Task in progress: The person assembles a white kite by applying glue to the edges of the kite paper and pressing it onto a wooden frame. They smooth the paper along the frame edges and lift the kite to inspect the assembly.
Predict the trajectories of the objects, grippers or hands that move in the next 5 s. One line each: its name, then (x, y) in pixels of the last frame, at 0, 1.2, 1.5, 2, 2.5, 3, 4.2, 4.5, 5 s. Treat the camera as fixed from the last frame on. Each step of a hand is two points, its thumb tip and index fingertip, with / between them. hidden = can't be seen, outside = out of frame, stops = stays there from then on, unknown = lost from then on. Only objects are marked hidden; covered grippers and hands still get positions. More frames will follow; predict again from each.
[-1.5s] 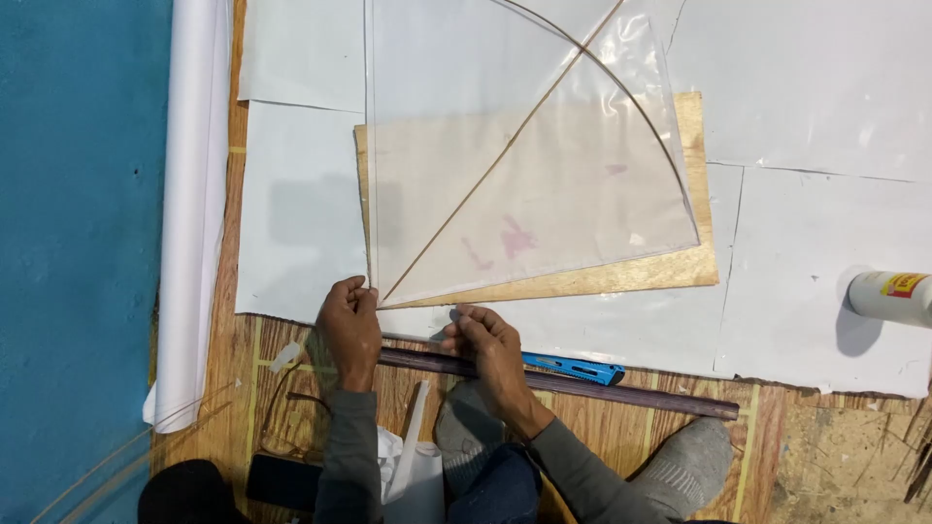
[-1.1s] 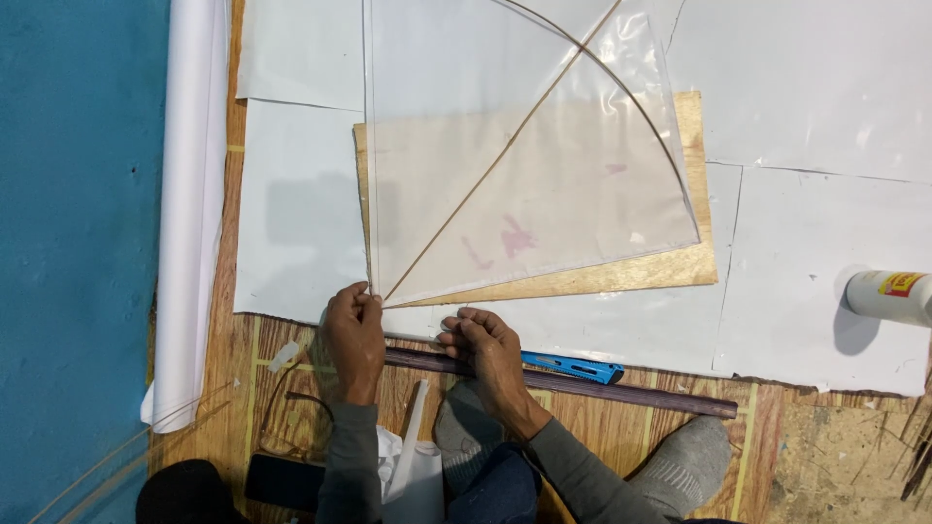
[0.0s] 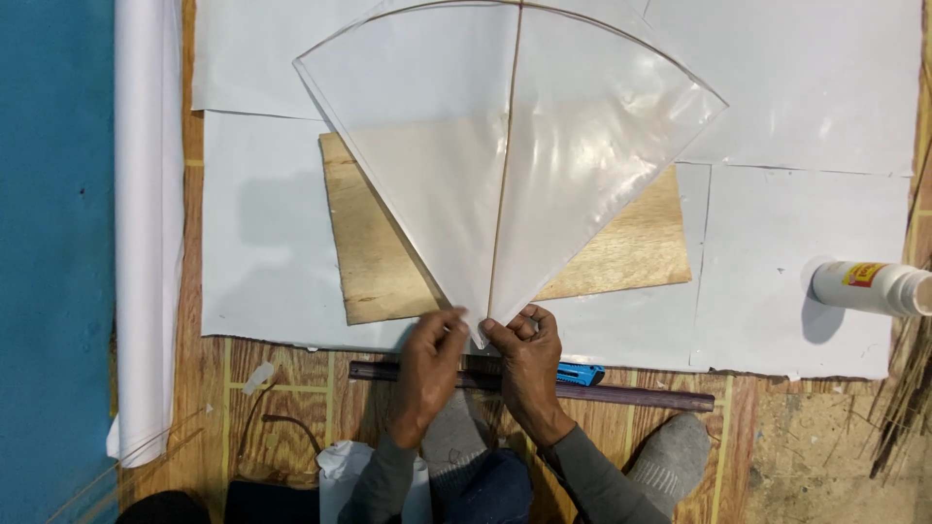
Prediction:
translucent white kite with bamboo frame: (510, 116) (381, 142) (374, 140) (372, 136) (368, 136) (372, 136) (370, 136) (375, 137) (412, 146)
left hand: (461, 321)/(466, 308) (451, 284)/(459, 296) (462, 265)/(475, 267) (561, 243)/(567, 233) (595, 210)/(586, 215) (595, 196)/(597, 195) (542, 255)/(540, 210) (548, 264)/(554, 222) (565, 265)/(565, 259)
right hand: (487, 321)/(520, 310) (572, 258)/(610, 250) (604, 233)/(630, 217) (619, 410)/(604, 378) (619, 405)/(604, 375) (613, 404)/(607, 379) (596, 216)/(610, 196) (590, 217)/(608, 199) (620, 247)/(650, 204)

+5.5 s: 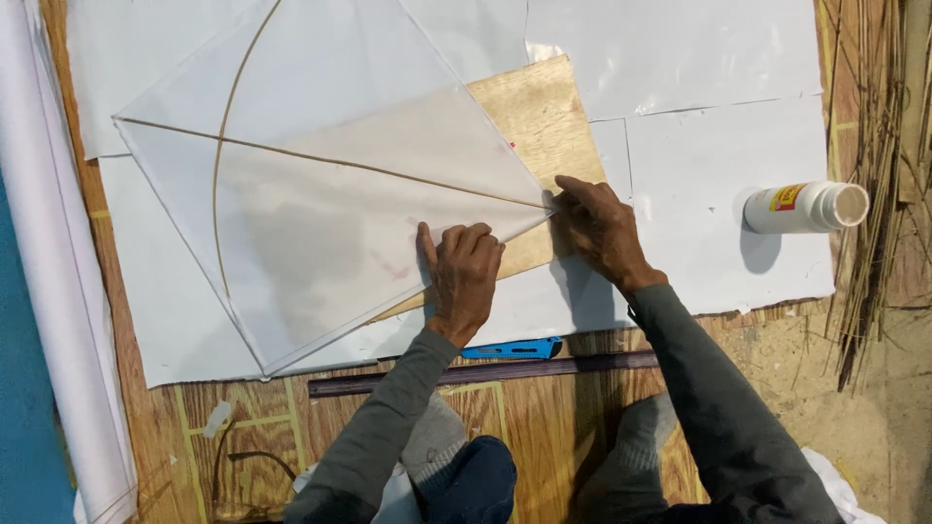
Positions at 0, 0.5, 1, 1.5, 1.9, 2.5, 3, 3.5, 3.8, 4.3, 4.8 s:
left hand: (502, 245)/(496, 248) (503, 245)/(493, 246) (516, 239)/(513, 237) (516, 233)/(511, 236) (517, 230)/(512, 236) (515, 231)/(508, 235) (513, 229)/(506, 232) (502, 233)/(503, 230) (467, 264)/(454, 259) (460, 255)/(445, 271) (458, 255)/(447, 269)
right hand: (567, 215)/(559, 181) (563, 219)/(564, 175) (566, 224)/(557, 188) (559, 228)/(560, 182) (561, 218)/(550, 188) (563, 211)/(562, 173) (569, 187)/(591, 158) (512, 153)/(524, 112) (502, 153)/(519, 115) (497, 155)/(517, 115) (485, 167)/(497, 115)

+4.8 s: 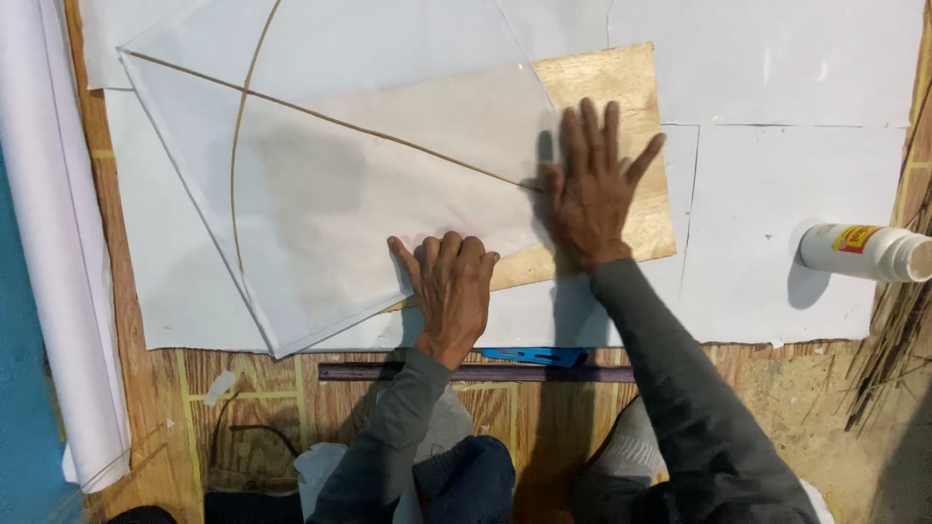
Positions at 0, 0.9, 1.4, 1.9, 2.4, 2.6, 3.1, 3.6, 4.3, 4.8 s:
translucent white kite with bamboo frame: (341, 124) (356, 115) (355, 115) (362, 105) (368, 103) (400, 84) (427, 63) stops
left hand: (497, 253)/(482, 266) (480, 247)/(465, 263) (439, 260)/(425, 261) (470, 257)/(455, 265) (446, 281)/(435, 286) (446, 269)/(436, 276) (458, 261)/(436, 244) (454, 251)/(438, 259) (449, 258)/(441, 265) (412, 294)/(405, 292)
right hand: (544, 162)/(565, 104) (536, 241)/(532, 199) (460, 300)/(449, 249) (571, 205)/(562, 160) (512, 211)/(482, 180) (529, 219)/(505, 185) (529, 259)/(528, 221) (553, 229)/(558, 183) (519, 245)/(529, 189) (549, 233)/(566, 179)

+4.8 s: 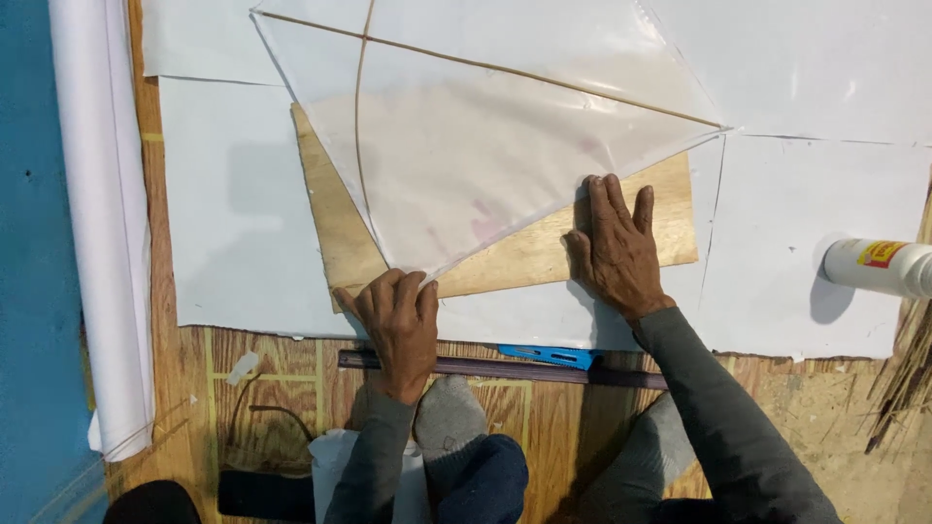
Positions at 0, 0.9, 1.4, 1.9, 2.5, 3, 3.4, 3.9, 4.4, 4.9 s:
translucent white kite with bamboo frame: (466, 61) (465, 61) (468, 60) (467, 60) (465, 60) (462, 60) (449, 79) (443, 75) stops
left hand: (434, 285)/(427, 282) (404, 289)/(402, 286) (403, 284)/(399, 283) (403, 283)/(398, 282) (392, 281)/(394, 278) (394, 282)/(392, 280) (344, 290)/(342, 280) (526, 295)/(500, 238) (511, 275)/(500, 234) (495, 248)/(512, 237)
right hand: (570, 233)/(590, 181) (571, 229)/(593, 181) (568, 232)/(590, 179) (425, 319)/(449, 255) (389, 340)/(398, 277) (408, 326)/(416, 263) (569, 242)/(612, 188) (530, 275)/(543, 228) (698, 234)/(756, 205) (886, 266)/outside

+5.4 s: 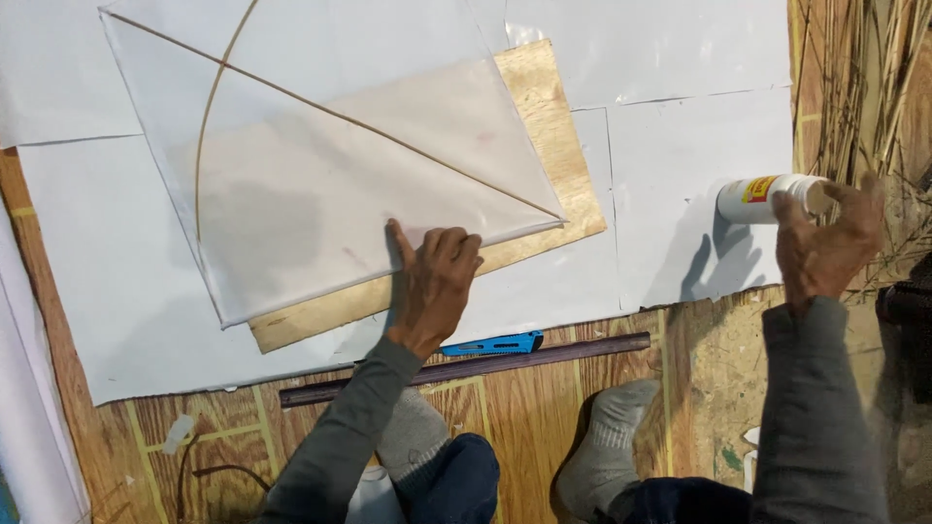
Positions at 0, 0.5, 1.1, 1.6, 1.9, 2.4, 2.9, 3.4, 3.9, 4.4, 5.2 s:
translucent white kite with bamboo frame: (317, 108) (317, 107) (324, 108) (321, 106) (328, 113) (347, 126) stops
left hand: (479, 260)/(477, 244) (499, 258)/(530, 236) (497, 257)/(537, 232) (517, 246)/(528, 239) (529, 246)/(531, 243) (548, 249)/(550, 247) (547, 257)/(554, 250) (543, 258)/(553, 248) (541, 262)/(551, 246) (532, 258)/(540, 247) (508, 253)/(552, 220)
right hand: (788, 180)/(817, 191) (762, 206)/(801, 210) (747, 218)/(805, 186) (660, 225)/(680, 205) (616, 241)/(646, 212) (590, 224)/(632, 198) (606, 244)/(608, 223) (600, 243)/(586, 231) (593, 257)/(582, 237) (575, 265)/(562, 238) (586, 258)/(595, 226)

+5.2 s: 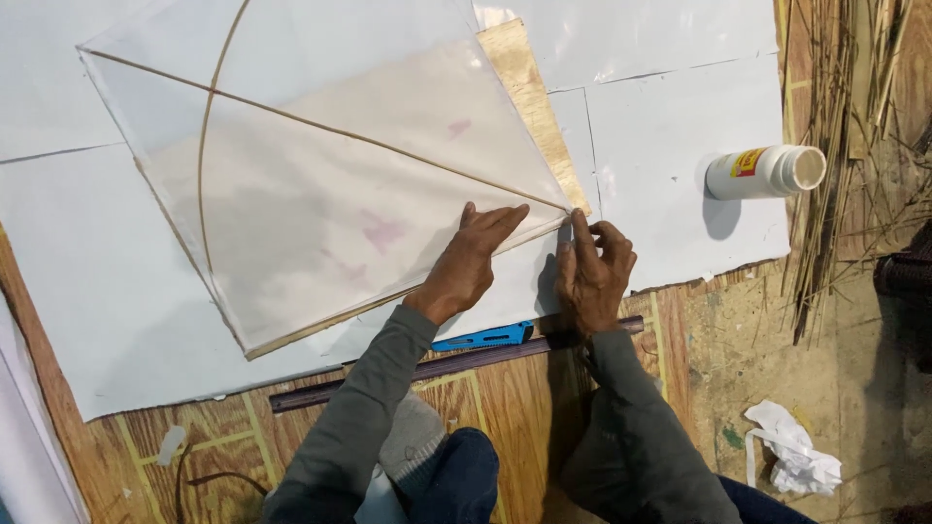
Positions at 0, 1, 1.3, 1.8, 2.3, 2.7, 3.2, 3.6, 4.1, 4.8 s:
left hand: (489, 244)/(531, 207) (491, 240)/(531, 208) (493, 242)/(531, 210) (491, 240)/(530, 208) (491, 241)/(527, 208) (492, 239)/(531, 207) (490, 240)/(528, 208) (491, 241)/(528, 210) (494, 235)/(523, 215) (395, 287)/(377, 230)
right hand: (568, 245)/(576, 211) (518, 266)/(523, 238) (493, 285)/(495, 253) (550, 250)/(548, 224) (573, 239)/(576, 219) (518, 265)/(519, 244) (557, 250)/(555, 226) (574, 245)/(572, 214) (742, 190)/(777, 167) (732, 179)/(798, 174)

